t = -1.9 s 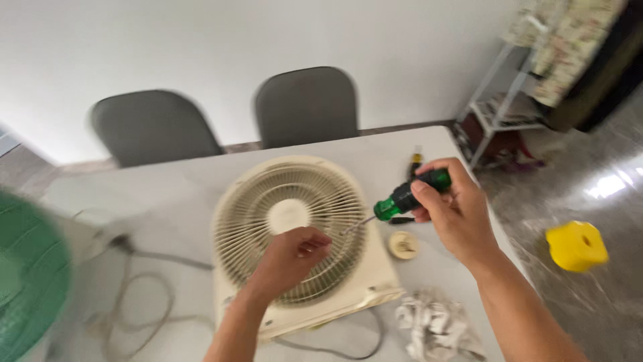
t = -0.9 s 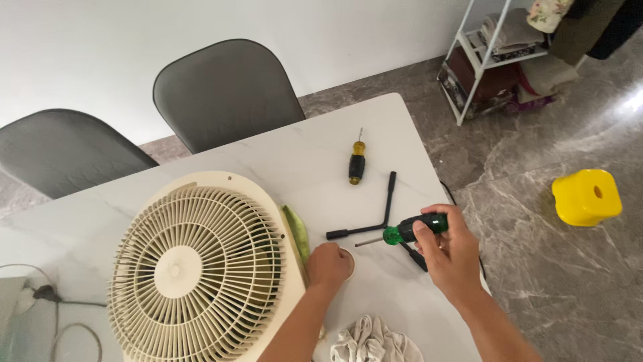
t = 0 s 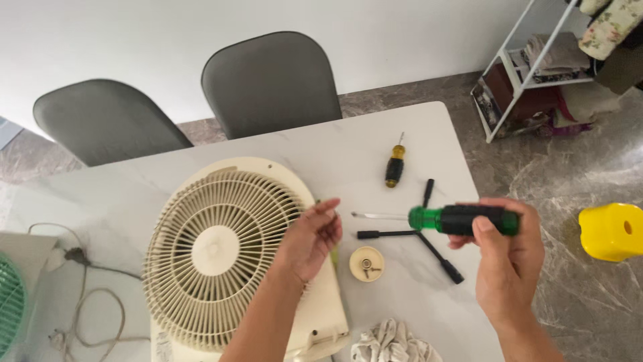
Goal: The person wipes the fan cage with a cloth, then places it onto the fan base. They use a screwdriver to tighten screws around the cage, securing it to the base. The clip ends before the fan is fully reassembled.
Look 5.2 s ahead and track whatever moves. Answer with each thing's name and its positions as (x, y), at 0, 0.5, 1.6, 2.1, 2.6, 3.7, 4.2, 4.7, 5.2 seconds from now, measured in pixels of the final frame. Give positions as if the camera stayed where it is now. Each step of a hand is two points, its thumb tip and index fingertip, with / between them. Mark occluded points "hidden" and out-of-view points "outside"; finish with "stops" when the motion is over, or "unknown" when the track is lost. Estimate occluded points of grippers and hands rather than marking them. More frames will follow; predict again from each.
green and black screwdriver: (444, 219) (379, 221) (342, 219) (360, 259) (349, 339) outside outside (241, 359) outside
cream box fan: (233, 261) (233, 261) (247, 268) (243, 272) (239, 281) (234, 276) (232, 283) (205, 302) (205, 302)
small metal screw: (318, 201) (308, 208) hidden hidden hidden hidden hidden outside (245, 347)
left hand: (330, 214)/(337, 204) (299, 206)/(303, 203) (222, 315)/(223, 309) (193, 292)/(197, 288) (198, 260)/(201, 256) (221, 282)/(226, 274) (181, 325)/(175, 310) outside/(227, 359) (239, 352)/(244, 344)
right hand: (484, 219)/(485, 204) (410, 224)/(418, 206) (294, 223)/(299, 189) (308, 252)/(325, 221) (297, 328)/(319, 296) outside/(247, 355) outside/(218, 341) (236, 313)/(248, 302) (258, 341)/(265, 320)

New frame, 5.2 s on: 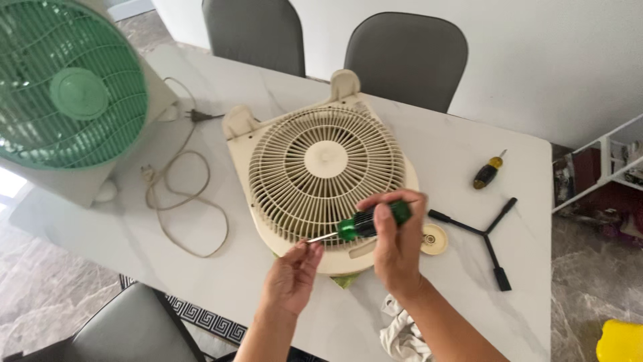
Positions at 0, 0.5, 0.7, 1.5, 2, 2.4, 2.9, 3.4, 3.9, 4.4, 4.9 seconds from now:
green and black screwdriver: (362, 224) (392, 214) (389, 213) (381, 215) (384, 213) (375, 215) (391, 214) (352, 225) (319, 232) (305, 240) (305, 243)
small metal screw: (306, 242) (314, 238) (313, 240) (309, 251) (302, 240) (304, 244) (317, 247) (304, 262) (297, 262) (293, 263) hidden
left hand: (301, 243)/(306, 240) (302, 242)/(309, 238) (304, 242)/(309, 239) (302, 248)/(307, 246) (294, 239)/(300, 235) (297, 243)/(303, 240) (294, 240)/(311, 237) (285, 251)/(296, 245) (287, 252)/(297, 245) stops
right hand: (381, 206)/(386, 198) (432, 189)/(426, 192) (427, 186)/(421, 190) (409, 186)/(408, 186) (416, 188)/(415, 192) (404, 195)/(407, 190) (420, 184)/(417, 189) (359, 204)/(368, 196) (309, 227)/(323, 210) (290, 258)/(296, 228) (292, 261)/(296, 234)

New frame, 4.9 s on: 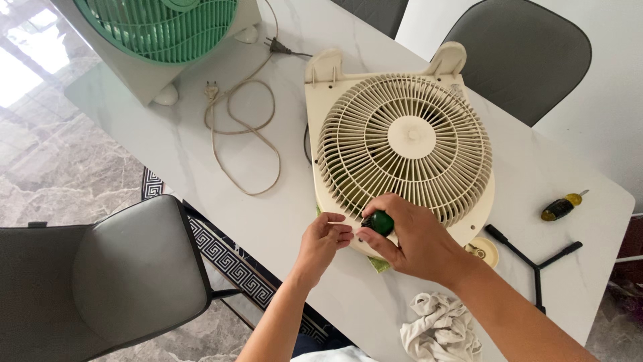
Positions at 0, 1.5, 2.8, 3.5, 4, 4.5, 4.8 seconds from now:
green and black screwdriver: (378, 223) (373, 242) (375, 237) (376, 240) (384, 234) (383, 236) (376, 240)
left hand: (337, 226)/(344, 219) (384, 267)/(388, 225) (385, 257)/(380, 223) (382, 260)/(380, 222) (382, 257)/(376, 221) (386, 258)/(376, 224) (379, 256)/(380, 218)
right hand: (359, 237)/(370, 211) (371, 264)/(367, 228) (363, 243)/(385, 227) (370, 262)/(368, 224) (372, 251)/(383, 220) (371, 255)/(391, 237) (383, 255)/(375, 224)

